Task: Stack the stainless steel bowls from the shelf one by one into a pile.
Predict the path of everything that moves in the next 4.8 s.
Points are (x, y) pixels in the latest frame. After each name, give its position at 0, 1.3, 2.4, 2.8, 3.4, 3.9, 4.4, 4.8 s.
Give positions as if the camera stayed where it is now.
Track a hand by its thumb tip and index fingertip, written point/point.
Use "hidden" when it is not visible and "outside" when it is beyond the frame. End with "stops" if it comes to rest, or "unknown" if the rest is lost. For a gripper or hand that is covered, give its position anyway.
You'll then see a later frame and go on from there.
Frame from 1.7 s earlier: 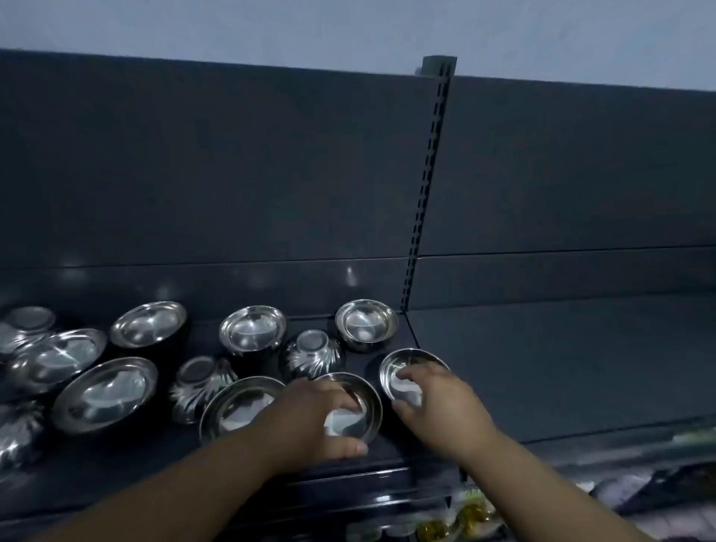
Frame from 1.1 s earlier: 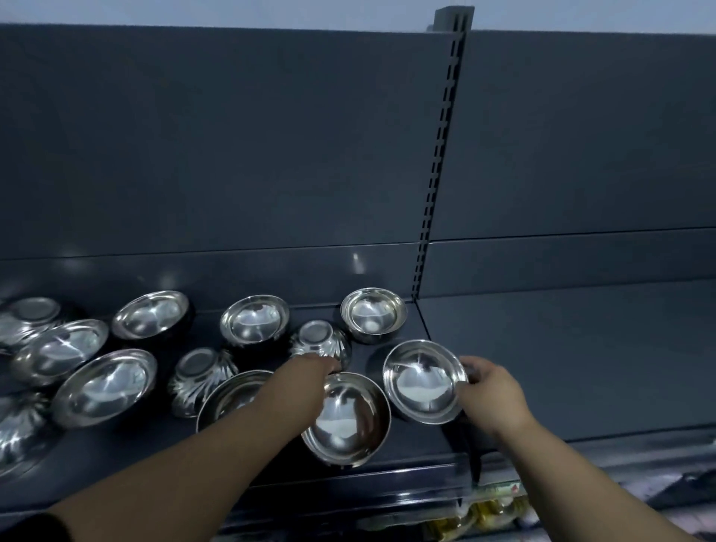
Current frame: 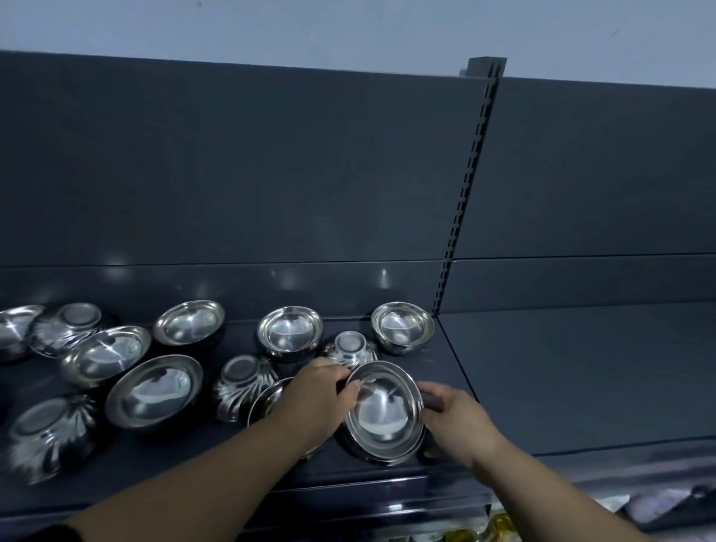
stainless steel bowl: (383, 407) (400, 394) (416, 416) (416, 416) (416, 416) hidden hidden hidden
stainless steel bowl: (268, 405) (305, 386) (403, 383) (402, 384) (414, 373) (418, 409) (418, 409) hidden
stainless steel bowl: (402, 325) (402, 325) (402, 325) (402, 324) (446, 301) (423, 364) (421, 363) (431, 361)
left hand: (358, 381)/(351, 377) (295, 350)/(300, 358) (365, 366)/(364, 368) (364, 364)/(372, 361) (376, 368)/(383, 369) (375, 377)/(376, 367) (388, 370)/(379, 345) (385, 365)/(378, 347)
right hand: (418, 406)/(406, 385) (427, 401)/(417, 364) (440, 352)/(437, 352) (420, 336)/(424, 332) (475, 321)/(465, 311) (457, 347)/(451, 344) (458, 345)/(444, 339) (449, 334)/(452, 311)

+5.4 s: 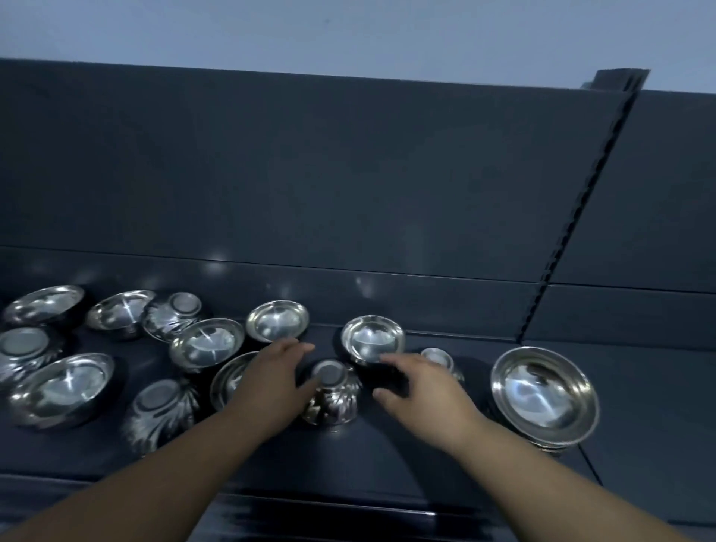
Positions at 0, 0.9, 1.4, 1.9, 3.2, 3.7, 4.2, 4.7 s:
stainless steel bowl: (232, 381) (272, 383) (298, 385) (304, 419) stops
patterned stainless steel bowl: (331, 391) (343, 404) (373, 401) (332, 375) (296, 369) (312, 374) (310, 381) (298, 398)
patterned stainless steel bowl: (440, 364) (440, 364) (440, 364) (440, 364) (414, 374) (406, 389) (395, 369) (370, 356)
left hand: (320, 378)/(311, 341) (281, 427)/(296, 411) (318, 432)/(333, 416) (324, 374)/(327, 346) (269, 368)/(273, 357) (285, 370)/(291, 360) (293, 375)/(299, 377) (318, 339)/(321, 331)
right hand: (373, 392)/(376, 350) (337, 444)/(351, 379) (353, 435)/(388, 367) (363, 348)/(330, 377) (396, 404)/(435, 353) (384, 410)/(427, 363) (418, 351)/(390, 373) (408, 330)/(366, 364)

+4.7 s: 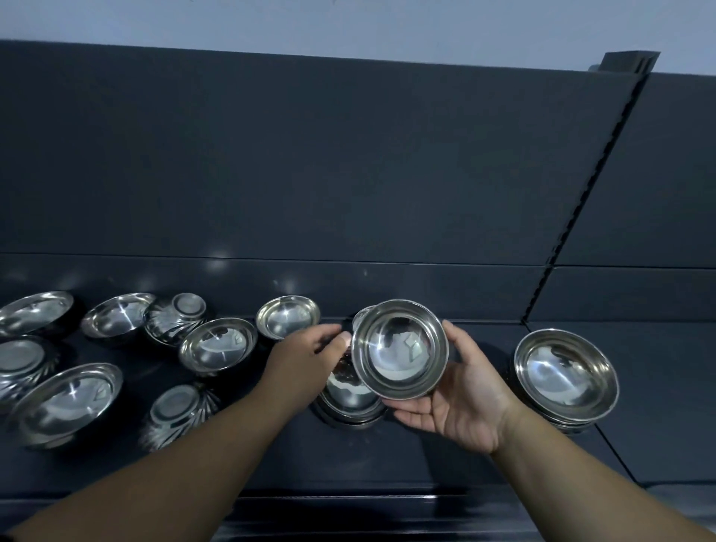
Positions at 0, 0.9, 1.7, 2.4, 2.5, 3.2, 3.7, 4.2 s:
patterned stainless steel bowl: (399, 349) (356, 370) (363, 370) (406, 392) (406, 392) hidden hidden hidden
stainless steel bowl: (361, 317) (361, 317) (401, 311) (412, 353) (411, 353) (410, 346) (421, 347) (421, 347)
patterned stainless steel bowl: (179, 415) (179, 415) (179, 415) (179, 415) (179, 415) (179, 415) (203, 413) (182, 423)
left hand: (346, 335)/(344, 326) (322, 361)/(325, 347) (327, 354)/(332, 346) (375, 340)/(377, 338) (379, 346)/(376, 337) (364, 363)/(343, 345) (226, 426)/(203, 391) (76, 422)/(49, 387)
right hand: (438, 321)/(393, 357) (381, 355)/(385, 364) (422, 334)/(413, 332) (444, 350)/(442, 364) (444, 351)/(441, 363) (413, 346)/(408, 314) (305, 418)/(299, 372) (161, 433)/(198, 373)

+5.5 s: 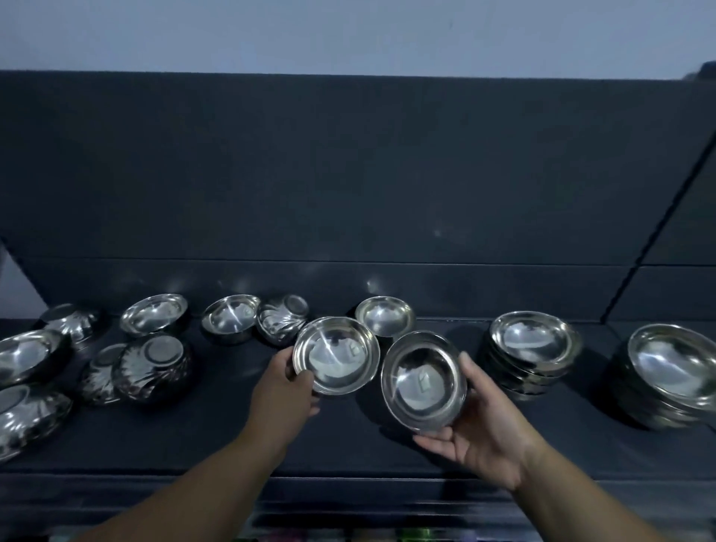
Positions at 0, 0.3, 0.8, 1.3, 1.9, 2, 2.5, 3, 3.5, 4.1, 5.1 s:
stainless steel bowl: (336, 355) (385, 373) (386, 387) (385, 412) (385, 412) (385, 412) hidden hidden hidden hidden hidden
patterned stainless steel bowl: (423, 381) (474, 387) (445, 371) (407, 369) (391, 375) (382, 374) (380, 395) (380, 395) (380, 395) hidden hidden
stainless steel bowl: (331, 341) (331, 341) (331, 341) (331, 341) (322, 322) (328, 314) (360, 342) (363, 340) (370, 357) (389, 378) (389, 378)
stainless steel bowl: (384, 316) (384, 316) (384, 316) (384, 316) (384, 316) (384, 316) (386, 314) (401, 301) (417, 308) (382, 346) (403, 345)
left hand: (306, 371)/(308, 346) (356, 383)/(351, 353) (373, 388)/(367, 373) (322, 349)/(312, 351) (311, 340)/(309, 331) (315, 331)/(315, 322) (334, 352)/(340, 346) (336, 350)/(340, 344) (344, 355)/(344, 355) (333, 350)/(335, 351) (363, 354)/(364, 352)
right hand: (455, 354)/(413, 381) (501, 362)/(472, 378) (477, 343)/(463, 380) (443, 345)/(442, 380) (430, 361)/(426, 385) (417, 361)/(414, 385) (407, 326)/(406, 337) (417, 317)/(415, 314) (445, 328)/(432, 324) (417, 338)/(410, 345) (438, 346)/(430, 340)

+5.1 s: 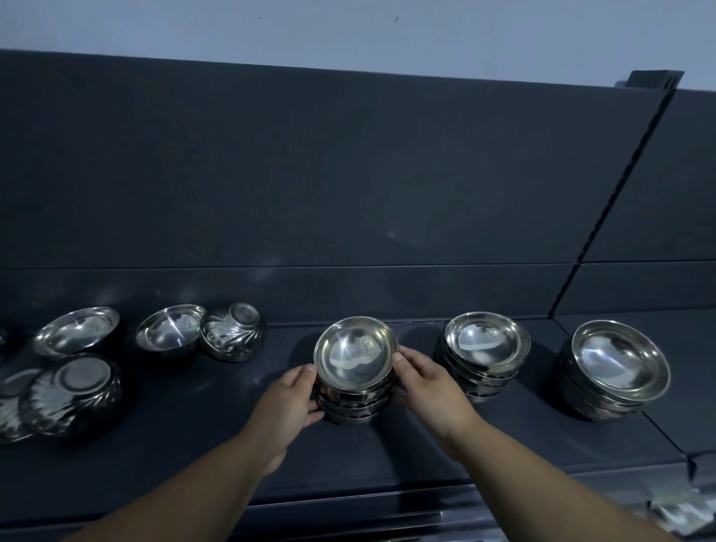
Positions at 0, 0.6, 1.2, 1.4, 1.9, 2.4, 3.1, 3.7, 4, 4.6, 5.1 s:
patterned stainless steel bowl: (73, 393) (73, 393) (73, 393) (73, 391) (62, 388) (65, 387) (118, 401) (145, 395) (88, 417) stops
patterned stainless steel bowl: outside outside outside outside outside outside outside (72, 368) (121, 369) (151, 368) (160, 385)
left hand: (313, 367)/(315, 363) (307, 394)/(309, 391) (154, 435)/(144, 414) (59, 427)/(56, 398) outside outside outside (63, 392)/(41, 333) (91, 398)/(98, 345) (101, 366)/(106, 343) (114, 373)/(120, 365)
right hand: (391, 354)/(384, 347) (385, 421)/(386, 432) (233, 437)/(243, 411) (158, 434)/(177, 404) (7, 438)/(64, 343) (20, 429)/(79, 348) (136, 371)/(124, 394) (174, 382)/(199, 374) (147, 366)/(125, 343) (182, 346)/(175, 353) (212, 348)/(225, 334)

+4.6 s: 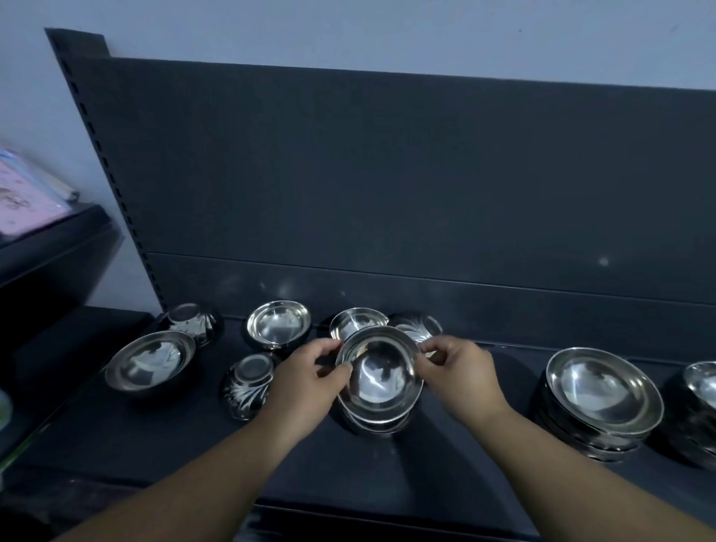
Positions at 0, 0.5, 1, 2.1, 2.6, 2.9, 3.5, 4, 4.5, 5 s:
patterned stainless steel bowl: (379, 372) (373, 388) (373, 388) (375, 402) (382, 424) hidden hidden hidden hidden hidden
patterned stainless steel bowl: (416, 331) (415, 335) (413, 339) (416, 371) (393, 384) (395, 382) (405, 369) (412, 373) (394, 414) (394, 414)
stainless steel bowl: (358, 322) (358, 322) (358, 322) (358, 322) (358, 322) (358, 322) (365, 330) (424, 304) (406, 369) (428, 371)
left hand: (352, 366)/(345, 343) (341, 371)/(341, 363) (345, 376)/(345, 363) (348, 386)/(358, 380) (356, 369)/(352, 357) (348, 373)/(350, 366) (369, 395)/(356, 369) (375, 395)/(356, 362) (360, 382)/(355, 362) (384, 379)/(378, 367)
right hand: (413, 356)/(413, 363) (421, 358)/(426, 345) (410, 364)/(427, 316) (462, 374)/(441, 386) (429, 357)/(431, 395) (409, 342)/(411, 339) (386, 342)/(386, 339) (449, 319)/(444, 317) (444, 372)/(441, 374) (444, 385)/(465, 358)

